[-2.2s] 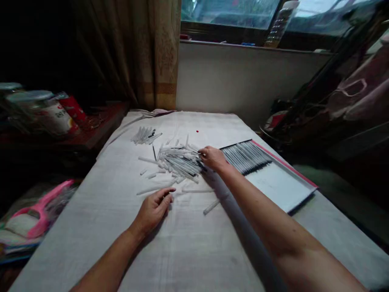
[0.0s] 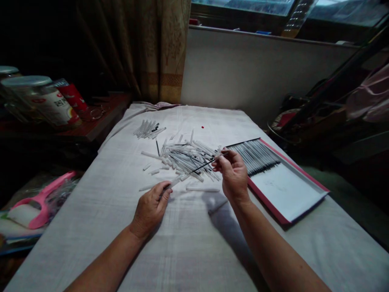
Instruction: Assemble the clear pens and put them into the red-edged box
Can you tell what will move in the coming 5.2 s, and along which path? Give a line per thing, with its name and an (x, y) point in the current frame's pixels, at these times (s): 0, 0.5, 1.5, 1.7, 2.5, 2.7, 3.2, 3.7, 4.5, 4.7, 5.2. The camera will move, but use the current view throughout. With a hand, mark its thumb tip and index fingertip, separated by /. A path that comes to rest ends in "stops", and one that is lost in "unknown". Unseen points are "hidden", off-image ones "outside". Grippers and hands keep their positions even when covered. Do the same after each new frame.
clear pen barrel: (173, 183) (174, 186) (177, 186) (179, 186) (191, 183) (191, 184) (191, 186) (191, 187) (192, 188) (191, 187) (190, 184)
black ink refill: (202, 165) (188, 178) hidden hidden hidden hidden hidden hidden hidden hidden hidden
small black pen end plug: hidden hidden (223, 166) (206, 175) (199, 184) (199, 184) (199, 186) (199, 187) (200, 187) (199, 187) hidden
left hand: (168, 191)/(170, 184) (172, 194)/(174, 186) (172, 194)/(177, 185) (175, 193)/(180, 185) (187, 190)/(191, 181) (187, 190)/(191, 182) (186, 192)/(191, 184) (187, 192)/(192, 185) (186, 192)/(192, 185) (187, 192)/(192, 185) (185, 190)/(191, 181)
right hand: (220, 156)/(221, 153) (200, 171)/(198, 169) (222, 168)/(220, 166) (210, 176)/(205, 173) (200, 184)/(198, 182) (201, 186)/(197, 183) (201, 187)/(197, 184) (201, 188)/(197, 189) (201, 190)/(198, 187) (201, 188)/(199, 190) (200, 185)/(198, 188)

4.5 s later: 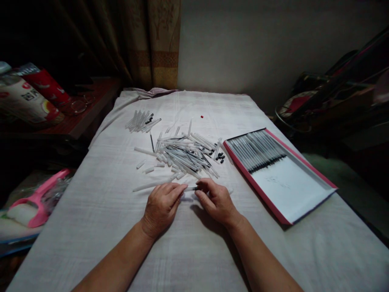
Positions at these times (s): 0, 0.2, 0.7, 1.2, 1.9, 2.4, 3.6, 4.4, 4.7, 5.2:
clear pen barrel: (187, 189) (187, 188) (186, 186) (167, 184) (146, 172) (168, 181) (181, 188) (180, 179) (188, 175) (238, 149)
clear pen cap: hidden hidden hidden hidden (160, 162) (197, 172) (191, 183) (189, 174) (206, 163) hidden
left hand: (181, 194)/(188, 186) (182, 194)/(187, 186) (180, 192)/(186, 183) (161, 178)/(165, 178) (146, 172)/(153, 168) (169, 187)/(172, 176) (177, 196)/(181, 189) (175, 188)/(179, 181) (176, 190)/(178, 182) (172, 185)/(176, 183)
right hand: (197, 192)/(194, 188) (198, 190)/(195, 191) (196, 187)/(194, 189) (188, 191)/(185, 197) (160, 166)/(162, 165) (195, 169)/(193, 172) (190, 180)/(191, 193) (186, 172)/(184, 180) (198, 167)/(196, 169) (236, 142)/(237, 142)

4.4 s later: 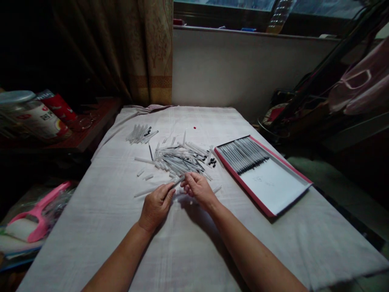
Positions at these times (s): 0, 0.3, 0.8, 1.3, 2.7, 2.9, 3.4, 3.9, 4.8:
clear pen barrel: (177, 182) (185, 178) (228, 154) (226, 156) hidden hidden hidden hidden hidden
clear pen cap: (185, 177) (199, 166) hidden hidden hidden hidden hidden hidden hidden
clear pen barrel: hidden hidden hidden hidden (183, 175) (176, 185) (173, 182) stops
right hand: (182, 175)/(181, 183) (192, 170)/(191, 172) (225, 148)/(226, 149) (224, 154)/(223, 153) (190, 173)/(187, 174) (179, 187)/(176, 188) (209, 172)/(209, 173) (210, 174)/(211, 175) (207, 161)/(207, 162)

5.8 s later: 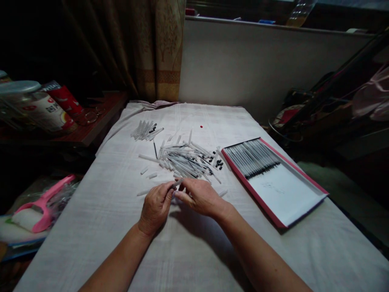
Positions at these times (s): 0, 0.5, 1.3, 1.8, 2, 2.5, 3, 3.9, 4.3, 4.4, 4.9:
small black pen end plug: hidden (222, 165) (197, 172) (190, 180) (189, 180) (189, 182) (191, 181) hidden hidden hidden hidden
right hand: (176, 193)/(175, 186) (225, 169)/(220, 165) (198, 177)/(193, 174) (191, 186)/(185, 181) (191, 186)/(184, 182) (191, 186)/(185, 186) (192, 185)/(189, 183) (190, 185)/(190, 186) (190, 186)/(192, 190) (190, 185)/(195, 194) (192, 174)/(197, 189)

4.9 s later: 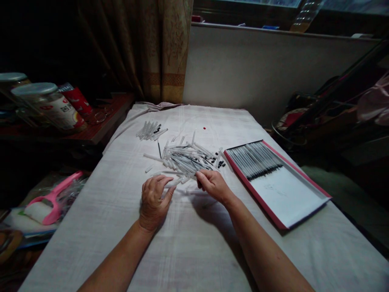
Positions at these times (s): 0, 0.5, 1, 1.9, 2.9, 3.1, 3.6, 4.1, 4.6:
clear pen barrel: (181, 180) (167, 181) (160, 174) (184, 188) (186, 190) (186, 190) (187, 189) (189, 183) (254, 156)
clear pen cap: hidden hidden (180, 172) (200, 179) (194, 188) (194, 188) (195, 187) (201, 174) (247, 147)
left hand: (173, 186)/(174, 179) (163, 177)/(164, 179) (161, 177)/(165, 178) (181, 196)/(186, 188) (182, 197)/(186, 191) (182, 197)/(186, 190) (183, 196)/(188, 190) (182, 193)/(184, 187) (180, 191)/(182, 186)
right hand: (195, 173)/(200, 188) (180, 188)/(184, 200) (179, 177)/(181, 175) (200, 177)/(197, 174) (195, 190)/(192, 187) (193, 190)/(190, 189) (193, 187)/(190, 190) (188, 185)/(189, 183) (251, 155)/(253, 151)

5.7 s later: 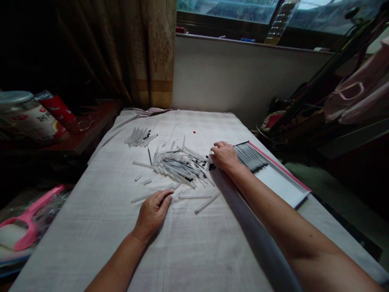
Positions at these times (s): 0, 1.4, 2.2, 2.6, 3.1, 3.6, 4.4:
black ink refill: hidden (206, 172) (207, 168) (194, 174) (181, 182) hidden hidden
right hand: (211, 155)/(211, 152) (211, 171)/(210, 171) (225, 155)/(225, 157) (212, 159)/(212, 161) (195, 170)/(195, 172) (195, 172)/(188, 169) (208, 175)/(204, 174)

